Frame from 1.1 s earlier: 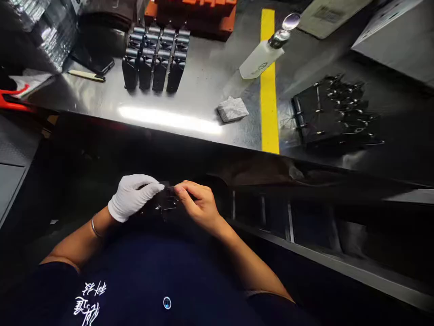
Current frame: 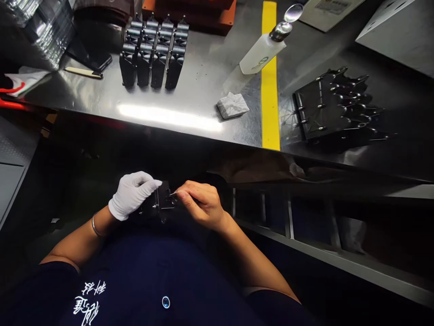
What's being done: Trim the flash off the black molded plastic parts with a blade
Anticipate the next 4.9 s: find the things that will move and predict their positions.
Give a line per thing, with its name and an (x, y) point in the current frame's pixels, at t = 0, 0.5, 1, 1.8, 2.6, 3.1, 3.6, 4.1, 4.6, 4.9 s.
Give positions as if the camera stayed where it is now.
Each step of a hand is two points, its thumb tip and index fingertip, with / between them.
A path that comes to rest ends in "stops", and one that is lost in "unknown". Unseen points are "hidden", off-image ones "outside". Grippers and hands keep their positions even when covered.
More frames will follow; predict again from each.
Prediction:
black molded plastic part: (160, 201) (159, 203) (159, 203) (159, 196) (153, 191) (154, 191) (159, 187) (163, 191) (166, 154) (201, 62)
slim trimming knife: (174, 193) (173, 197) (175, 203) (176, 191) (195, 185) (191, 187) (174, 186) (180, 197) (256, 179) (313, 166)
left hand: (160, 181)/(153, 189) (163, 183)/(156, 191) (165, 189)/(159, 195) (159, 175)/(154, 184) (157, 162)/(153, 180) (156, 163)/(151, 181) (158, 165)/(154, 176) (162, 169)/(155, 177) (147, 129)/(148, 134) (158, 148)/(156, 145)
right hand: (178, 192)/(175, 202) (178, 196)/(180, 209) (168, 221)/(184, 214) (168, 202)/(178, 197) (180, 180)/(175, 185) (175, 183)/(173, 192) (176, 189)/(182, 204) (170, 216)/(185, 210) (167, 176)/(176, 153) (200, 58)/(210, 53)

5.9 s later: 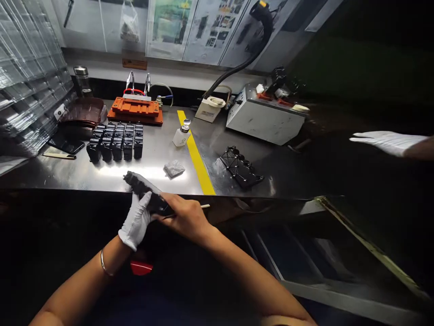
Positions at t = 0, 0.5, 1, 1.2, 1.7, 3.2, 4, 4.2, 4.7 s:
black molded plastic part: (149, 193) (133, 207) (133, 206) (133, 209) (131, 206) stops
slim trimming knife: (201, 207) (188, 199) (178, 192) (174, 190) hidden (152, 180) (167, 182) (167, 183) (166, 192)
crumpled white wiping cloth: (174, 168) (190, 128) (182, 128) (144, 180) (142, 176) (169, 170) stops
left hand: (149, 194)/(149, 187) (121, 196)/(137, 204) (120, 199)/(133, 204) (122, 200)/(134, 204) (121, 197)/(134, 200) (129, 206)/(124, 193) stops
right hand: (166, 203)/(168, 186) (183, 139)/(189, 133) (171, 140)/(176, 131) (148, 184)/(145, 170) (140, 190)/(139, 176) (152, 180)/(152, 184) (145, 179)/(148, 184) (146, 179)/(149, 184) (145, 193)/(150, 198)

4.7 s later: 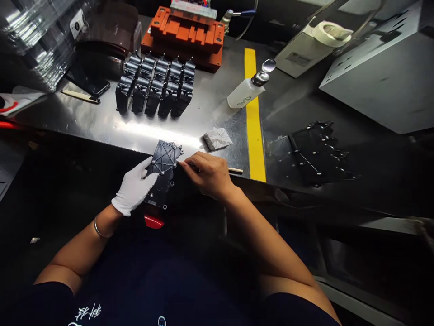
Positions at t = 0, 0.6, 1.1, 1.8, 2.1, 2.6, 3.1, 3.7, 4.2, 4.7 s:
black molded plastic part: (163, 172) (162, 172) (163, 172) (163, 172) (164, 173) (154, 229) (137, 186) (138, 208) (136, 212) (126, 196)
slim trimming knife: (212, 167) (212, 169) (209, 173) (206, 179) (189, 166) (193, 207) (183, 228) (157, 218) (158, 205) (182, 200)
left hand: (162, 174)/(157, 156) (161, 173)/(156, 156) (160, 173)/(156, 156) (161, 173)/(155, 156) (162, 180)/(160, 161) (141, 205)/(150, 192) (143, 199)/(143, 194) (132, 207)/(135, 189) (133, 207)/(130, 193) unknown
right hand: (182, 163)/(186, 169) (182, 163)/(185, 169) (183, 164)/(185, 169) (185, 168)/(185, 174) (186, 170)/(188, 173) (179, 211)/(171, 206) (182, 204)/(174, 201) (163, 220)/(156, 215) (157, 210)/(153, 208) (169, 197)/(169, 186)

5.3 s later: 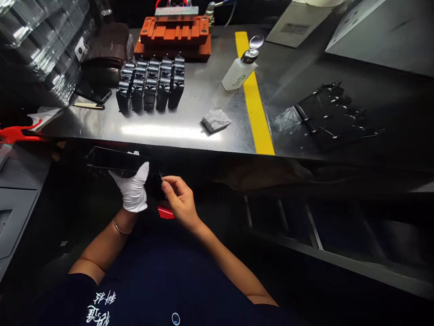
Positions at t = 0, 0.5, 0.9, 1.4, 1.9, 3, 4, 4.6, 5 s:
black molded plastic part: (123, 163) (122, 163) (121, 163) (120, 164) (142, 171) (149, 205) (157, 205) (159, 200) (163, 192)
slim trimming knife: (163, 178) (165, 184) (164, 184) (177, 188) (183, 181) (194, 175) (183, 165) (183, 175) (210, 187)
right hand: (165, 182)/(162, 181) (164, 186)/(162, 184) (166, 187)/(164, 187) (172, 189)/(167, 185) (177, 181)/(173, 178) (191, 178)/(185, 176) (186, 167)/(179, 171) (184, 180)/(177, 179) (178, 201)/(187, 191)

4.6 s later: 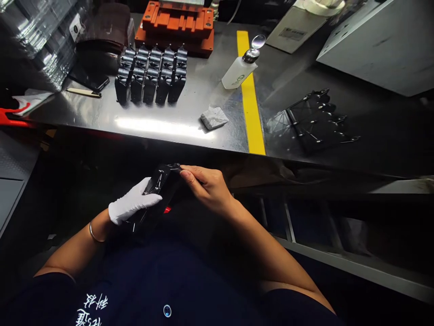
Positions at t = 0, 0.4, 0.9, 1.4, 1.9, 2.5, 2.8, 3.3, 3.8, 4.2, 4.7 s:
black molded plastic part: (156, 194) (159, 186) (161, 191) (160, 186) (164, 207) (160, 197) (161, 200) (160, 198) (164, 181) (146, 177) (152, 184)
slim trimming knife: (182, 169) (207, 182) (209, 185) (188, 185) (207, 187) (188, 199) (199, 189) (199, 191) (189, 185) (182, 181) (179, 179)
left hand: (163, 196)/(161, 186) (160, 200)/(145, 174) (162, 208)/(152, 179) (161, 200)/(151, 180) (155, 207)/(160, 194) (156, 203)/(159, 186) (158, 201)/(162, 191) (158, 199)/(163, 191) (149, 174)/(142, 156) (146, 175)/(150, 170) (152, 179)/(158, 176)
right hand: (183, 174)/(175, 173) (176, 194)/(185, 186) (176, 204)/(194, 200) (188, 190)/(187, 190) (185, 187)/(186, 194) (181, 223)/(189, 203) (174, 222)/(190, 204) (174, 216)/(194, 205) (172, 180)/(179, 187) (183, 172)/(168, 175) (177, 182)/(174, 181)

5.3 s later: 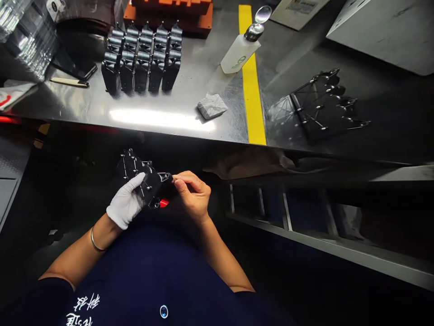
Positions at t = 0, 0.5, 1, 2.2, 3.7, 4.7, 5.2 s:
black molded plastic part: (144, 178) (147, 178) (147, 181) (178, 177) (145, 167) (145, 179) (148, 180)
slim trimming knife: (175, 178) (175, 189) (178, 204) (217, 171) (197, 181) (177, 200) (181, 180)
left hand: (145, 176)/(151, 172) (152, 194)/(157, 181) (153, 190)/(157, 182) (141, 168)/(156, 172) (144, 168)/(146, 159) (145, 187)/(152, 179) (142, 179)/(148, 173)
right hand: (177, 181)/(173, 181) (177, 188)/(172, 195) (168, 223)/(183, 211) (203, 177)/(202, 162) (177, 173)/(174, 175) (164, 220)/(182, 208) (178, 184)/(181, 188)

